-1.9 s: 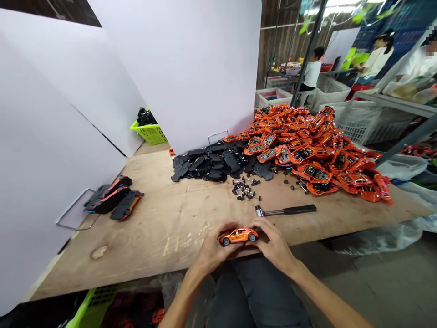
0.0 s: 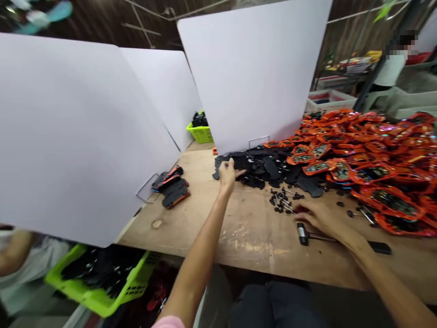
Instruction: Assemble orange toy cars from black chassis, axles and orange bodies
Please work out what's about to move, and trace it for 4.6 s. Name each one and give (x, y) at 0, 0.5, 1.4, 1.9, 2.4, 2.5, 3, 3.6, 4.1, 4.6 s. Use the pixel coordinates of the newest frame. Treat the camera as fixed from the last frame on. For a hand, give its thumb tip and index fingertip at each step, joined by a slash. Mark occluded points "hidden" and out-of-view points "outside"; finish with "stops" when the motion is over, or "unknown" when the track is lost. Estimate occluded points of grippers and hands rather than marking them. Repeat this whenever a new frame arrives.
black car chassis: (229, 166) (265, 234) (268, 237) (268, 239) (266, 239) (260, 237) (262, 247) (274, 244) (287, 243) (284, 243)
orange car body: hidden hidden hidden (333, 212) (315, 212) (284, 231) (263, 237) (274, 251) (285, 247) (280, 248)
metal axle with black wheels: hidden (275, 232) (282, 237) (280, 240) (280, 241) hidden hidden hidden hidden hidden
left hand: (232, 158)/(234, 166) (256, 224)/(251, 229) (262, 226)/(257, 232) (262, 229)/(253, 233) (250, 216)/(258, 228) (248, 215)/(259, 227) (261, 228)/(251, 233) (273, 256)/(273, 246) (284, 260)/(280, 250) (289, 257)/(282, 244)
right hand: (293, 214)/(291, 214) (275, 223)/(278, 220) (329, 184)/(334, 174) (329, 201)/(321, 199) (309, 227)/(304, 209) (288, 240)/(282, 220) (266, 250)/(263, 233) (283, 252)/(280, 243) (281, 249)/(281, 242) (287, 257)/(295, 236)

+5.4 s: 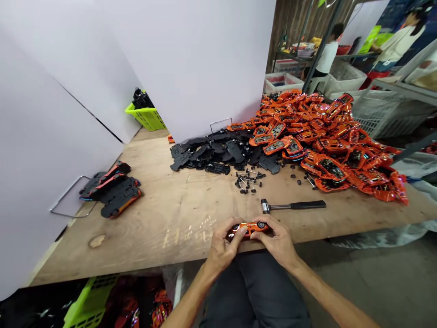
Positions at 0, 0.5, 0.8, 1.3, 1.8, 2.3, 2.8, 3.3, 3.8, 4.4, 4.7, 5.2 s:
small hammer with black handle: (292, 206) (292, 206) (285, 216) (276, 222) (277, 221) (286, 214) (288, 205) stops
black car chassis: (249, 225) (248, 243) (248, 256) (247, 255) (246, 255) (250, 260) (245, 238) (241, 239) (239, 243) (184, 204) (134, 177) (145, 180)
orange car body: (249, 231) (248, 237) (239, 271) (238, 272) (238, 274) (242, 275) (245, 232) (242, 232) (241, 236) (186, 191) (171, 188) (151, 185)
left hand: (245, 228)/(247, 228) (254, 258)/(253, 242) (248, 266)/(260, 259) (242, 264)/(256, 255) (242, 262)/(255, 253) (254, 264)/(261, 262) (252, 242)/(247, 225) (244, 236)/(244, 224) (250, 251)/(238, 238) (190, 204)/(182, 201) (149, 174)/(136, 165) (228, 159)/(227, 151)
right hand: (252, 232)/(254, 224) (271, 213)/(266, 203) (281, 219)/(275, 215) (278, 232)/(257, 225) (274, 224)/(256, 217) (277, 210)/(268, 202) (255, 237)/(255, 227) (256, 232)/(254, 225) (250, 246)/(247, 219) (282, 208)/(280, 201) (280, 204)/(278, 196) (259, 183)/(254, 182)

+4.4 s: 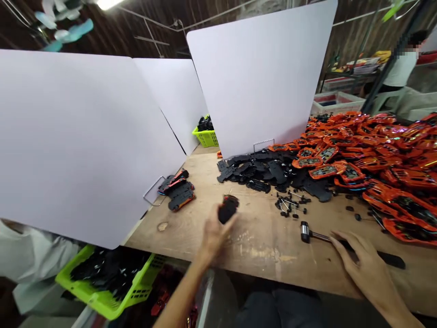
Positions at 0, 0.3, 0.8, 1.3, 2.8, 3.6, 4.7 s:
black car chassis: (227, 210) (193, 182) (199, 185) stops
orange car body: (231, 200) (219, 195) (203, 189) stops
black car chassis: hidden hidden hidden (249, 152) (276, 240) (272, 242) (274, 257)
orange car body: hidden hidden hidden hidden hidden (408, 193) (281, 250)
metal axle with black wheels: hidden hidden hidden (299, 207) (291, 243) (286, 244) hidden
left hand: (233, 212)/(226, 208) (203, 180)/(196, 172) (268, 176)/(268, 169) (247, 143)/(250, 146) (270, 235)/(260, 234) (267, 236)/(257, 236) (267, 235)/(268, 242)
right hand: (332, 241)/(329, 232) (330, 235)/(327, 225) (302, 206)/(296, 204) (303, 210)/(303, 212) (352, 205)/(361, 192) (399, 201)/(399, 190) (280, 264)/(276, 239)

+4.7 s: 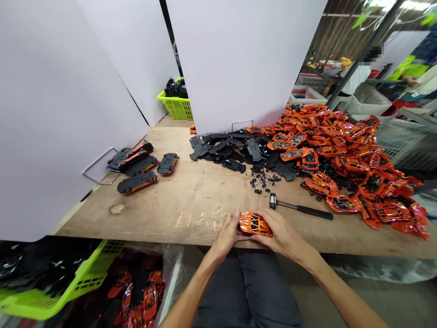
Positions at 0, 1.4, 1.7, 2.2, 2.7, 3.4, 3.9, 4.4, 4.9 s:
small hammer with black handle: (299, 208) (299, 208) (299, 208) (299, 208) (299, 208) (301, 207) (285, 224) (290, 222) (290, 238)
black car chassis: (247, 231) (276, 221) (274, 219) (270, 216) (265, 220) (264, 239) (249, 255) stops
orange car body: (255, 224) (272, 226) (272, 228) (269, 222) (264, 225) (260, 237) (239, 267) stops
left hand: (243, 212)/(242, 218) (268, 236)/(264, 229) (271, 233)/(267, 229) (269, 225)/(262, 219) (266, 222)/(265, 224) (268, 260)/(268, 244) (248, 251)/(260, 248) stops
right hand: (252, 237)/(250, 215) (269, 227)/(269, 221) (275, 228)/(276, 222) (271, 228)/(270, 217) (269, 226)/(269, 221) (287, 208)/(284, 204) (287, 233)/(269, 221) (286, 232)/(266, 224) (290, 234)/(273, 224)

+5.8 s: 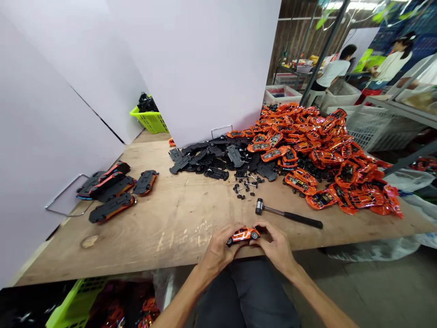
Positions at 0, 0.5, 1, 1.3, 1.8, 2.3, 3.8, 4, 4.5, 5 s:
black car chassis: (244, 241) (238, 241) (143, 194) (131, 185) (134, 191) stops
orange car body: (244, 235) (240, 234) (136, 185) hidden hidden hidden hidden hidden hidden hidden
black car chassis: hidden hidden hidden hidden (220, 176) (210, 193) (233, 222) (234, 222) (231, 227) (232, 233)
orange car body: hidden hidden hidden hidden hidden hidden (306, 175) (305, 174) (265, 212) (241, 228)
metal axle with black wheels: hidden hidden hidden hidden hidden (252, 184) (245, 222) (246, 221) (244, 227) hidden
left hand: (248, 243)/(247, 227) (243, 242)/(241, 228) (159, 196)/(148, 191) (157, 171)/(142, 162) (216, 172)/(206, 167) (217, 189)/(212, 182) (228, 216)/(220, 219) (228, 216)/(219, 219) (227, 221)/(219, 224) unknown
right hand: (252, 235)/(253, 227) (256, 238)/(245, 226) (264, 202)/(262, 194) (258, 186)/(256, 182) (250, 194)/(247, 188) (255, 183)/(256, 182) (309, 174)/(307, 175) (308, 171)/(308, 172) (266, 227)/(253, 205) (247, 237)/(238, 218)

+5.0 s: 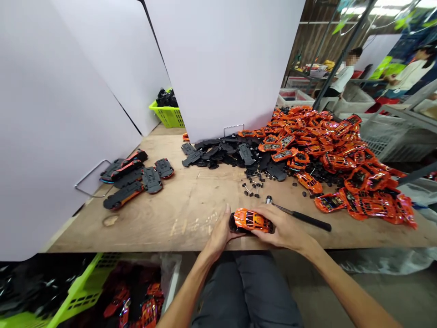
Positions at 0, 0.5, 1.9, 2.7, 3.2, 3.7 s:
black car chassis: (242, 225) (242, 231) hidden (252, 217) (252, 235) (252, 257)
orange car body: (253, 220) (245, 222) (260, 224) (253, 222) (266, 219) (242, 269)
right hand: (258, 230)/(250, 211) (248, 236)/(244, 214) (259, 226)/(263, 219) (261, 222)/(258, 217) (261, 221)/(259, 217) (288, 218)/(286, 217)

